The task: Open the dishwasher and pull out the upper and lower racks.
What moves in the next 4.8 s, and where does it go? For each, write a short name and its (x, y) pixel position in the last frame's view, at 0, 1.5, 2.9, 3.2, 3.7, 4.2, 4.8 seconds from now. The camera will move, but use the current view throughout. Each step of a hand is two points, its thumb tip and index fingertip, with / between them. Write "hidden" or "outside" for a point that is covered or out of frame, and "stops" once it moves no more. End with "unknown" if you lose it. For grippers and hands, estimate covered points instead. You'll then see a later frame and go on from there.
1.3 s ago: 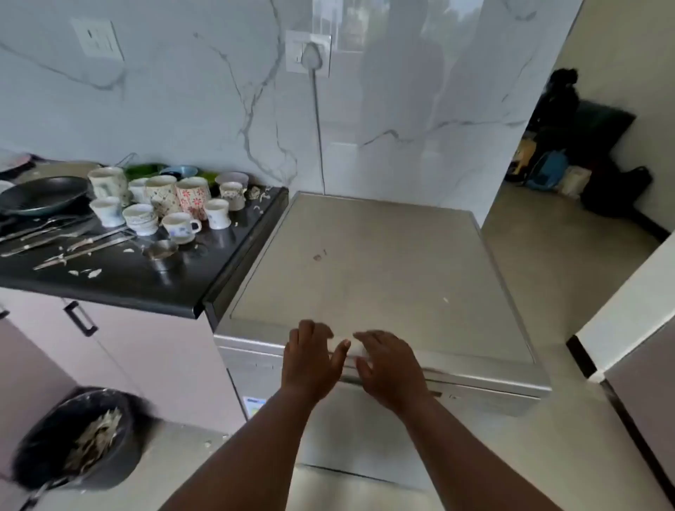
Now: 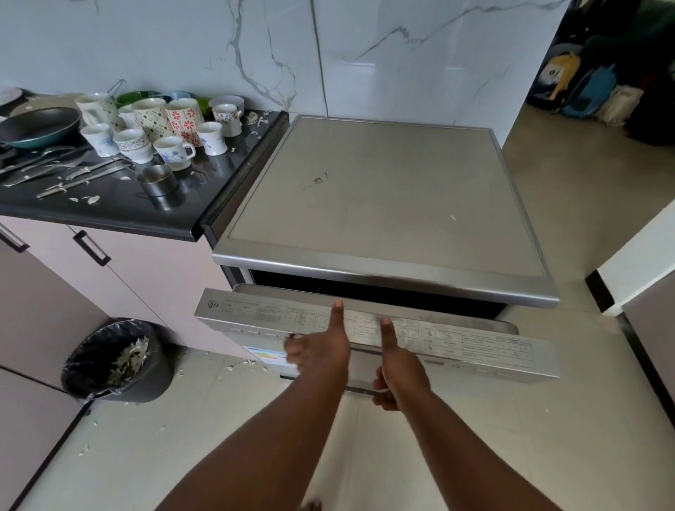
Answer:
silver dishwasher door: (374, 348) (361, 456) (356, 450) (356, 457) (346, 505) stops
left hand: (338, 302)/(290, 347) outside/(328, 480) outside outside (321, 459)/(314, 423) (330, 374)/(322, 343) (334, 387)/(324, 358)
right hand: (388, 316)/(373, 367) outside outside outside (351, 470)/(368, 442) (385, 393)/(402, 372) (377, 381)/(395, 374)

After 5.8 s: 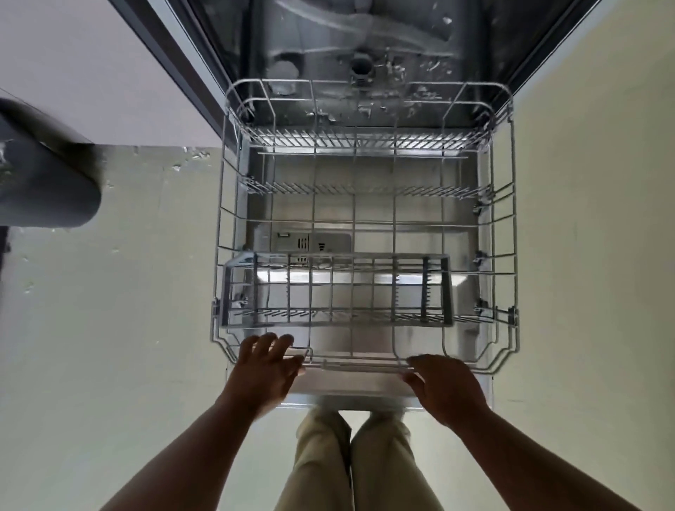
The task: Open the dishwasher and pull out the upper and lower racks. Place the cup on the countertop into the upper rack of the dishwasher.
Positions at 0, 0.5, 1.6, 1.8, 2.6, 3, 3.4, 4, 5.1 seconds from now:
lower wire dishwasher rack: (364, 232) (363, 238) (356, 257) stops
upper wire dishwasher rack: outside outside outside outside (405, 101) (410, 175) (382, 121) stops
left hand: (291, 377)/(292, 369) (303, 328)/(303, 316) outside/(265, 52) (281, 51)/(272, 120) (293, 352)/(277, 353) (271, 425)/(260, 377) outside/(157, 509) unknown
right hand: (402, 371)/(406, 360) (436, 353)/(421, 335) (505, 13)/(520, 47) (515, 72)/(523, 111) (540, 403)/(556, 421) (565, 491)/(527, 447) outside/(555, 481) unknown

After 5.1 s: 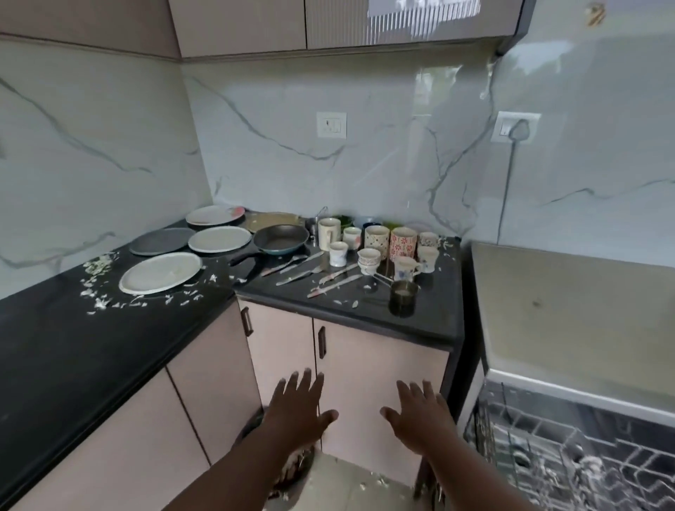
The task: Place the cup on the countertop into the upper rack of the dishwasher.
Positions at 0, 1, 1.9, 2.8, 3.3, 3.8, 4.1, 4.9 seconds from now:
small white cup with dark patterned band: (368, 261) (371, 261) (403, 241) (641, 443) (531, 455) (523, 447) (533, 452) (560, 464)
small white teacup with blue print: (405, 270) (404, 269) (434, 252) outside outside outside outside (560, 494)
left hand: (332, 405)/(318, 367) (372, 260)/(362, 244) (408, 252)/(393, 232) (652, 466)/(648, 426) (539, 471)/(534, 435) (525, 456)/(533, 430) (536, 462)/(544, 436) (563, 475)/(565, 447)
right hand: (383, 403)/(400, 375) (403, 268)/(420, 254) (420, 249)/(436, 245) outside outside (526, 506)/outside (533, 495)/outside (549, 484)/(581, 489)

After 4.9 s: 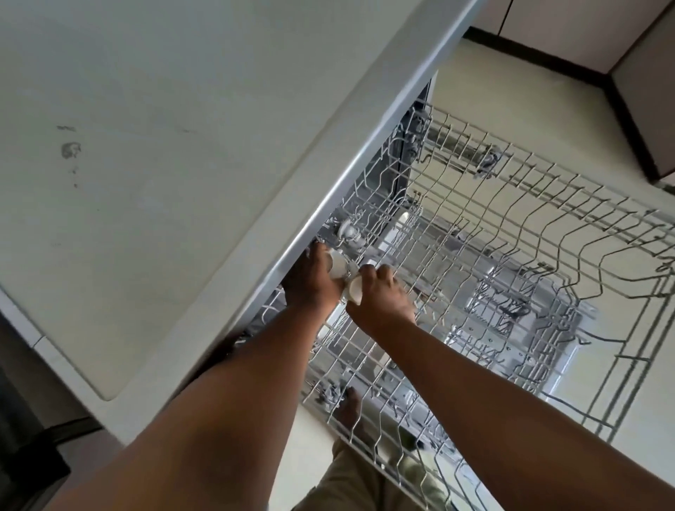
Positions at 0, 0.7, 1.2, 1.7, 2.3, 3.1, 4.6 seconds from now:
left hand: (346, 278)/(323, 249) (341, 289)/(323, 239) (336, 292)/(313, 244) (333, 286)/(316, 242) (333, 289)/(317, 250) (340, 278)/(326, 257) (334, 291)/(308, 241)
right hand: (348, 304)/(363, 269) (341, 299)/(362, 271) (348, 302)/(365, 271) (346, 300)/(369, 276) (347, 298)/(371, 276) (351, 298)/(369, 280) (333, 298)/(367, 271)

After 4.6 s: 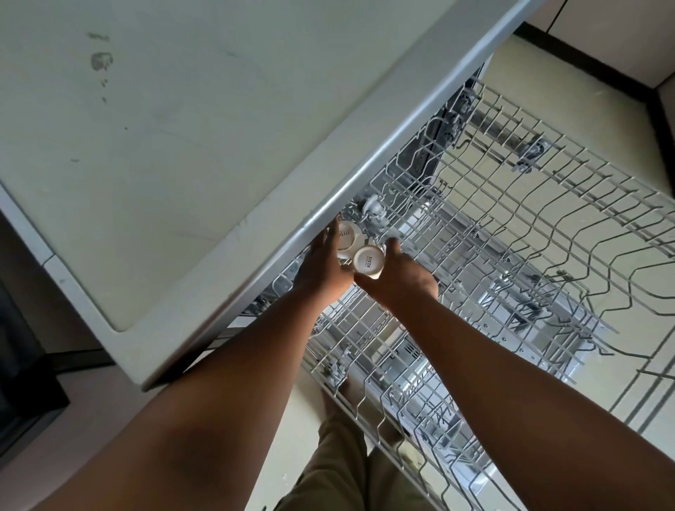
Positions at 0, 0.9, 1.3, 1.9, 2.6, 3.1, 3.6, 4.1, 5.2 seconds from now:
small white cup with faint motif: hidden hidden outside outside outside outside outside hidden (407, 289)
small white cup with handle: hidden outside outside outside outside outside outside outside (456, 323)
left hand: (352, 267)/(332, 211) (374, 336)/(338, 267) (40, 465)/outside unknown
right hand: (351, 273)/(389, 250) (371, 309)/(404, 218) (112, 364)/(181, 193) outside outside outside outside unknown

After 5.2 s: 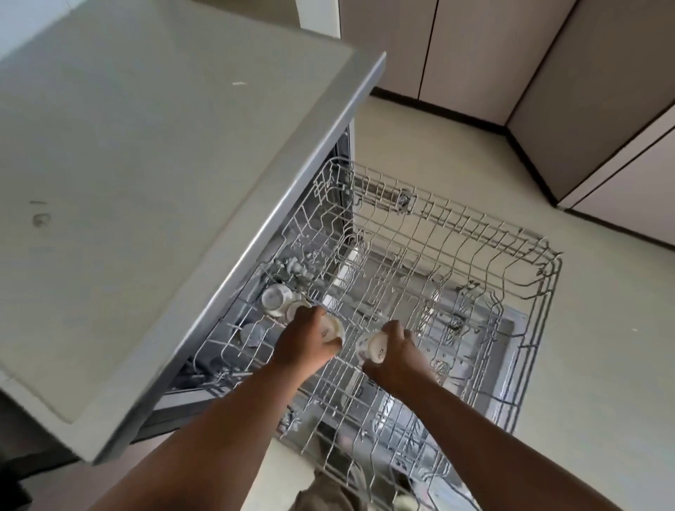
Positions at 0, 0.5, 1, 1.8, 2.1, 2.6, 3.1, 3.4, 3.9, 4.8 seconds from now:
small white cup with faint motif: (330, 329) (321, 319) (333, 327) (339, 329) (340, 328) (339, 328) (339, 328) (336, 329) (327, 354) hidden
small white cup with handle: (373, 347) (359, 342) (360, 345) (363, 350) (363, 347) (363, 348) (363, 348) (363, 350) (363, 350) hidden
left hand: (342, 340)/(326, 312) (336, 332)/(320, 303) (344, 336)/(331, 309) (334, 342)/(332, 314) (336, 343)/(330, 313) (337, 344)/(331, 312) (347, 350)/(332, 306) (350, 346)/(330, 299) (344, 378)/(317, 316) outside
right hand: (363, 365)/(381, 328) (347, 358)/(364, 324) (345, 361)/(364, 327) (347, 365)/(364, 325) (345, 358)/(367, 333) (344, 355)/(369, 333) (346, 357)/(380, 322) (388, 324)/(412, 316) (360, 351)/(380, 309) outside

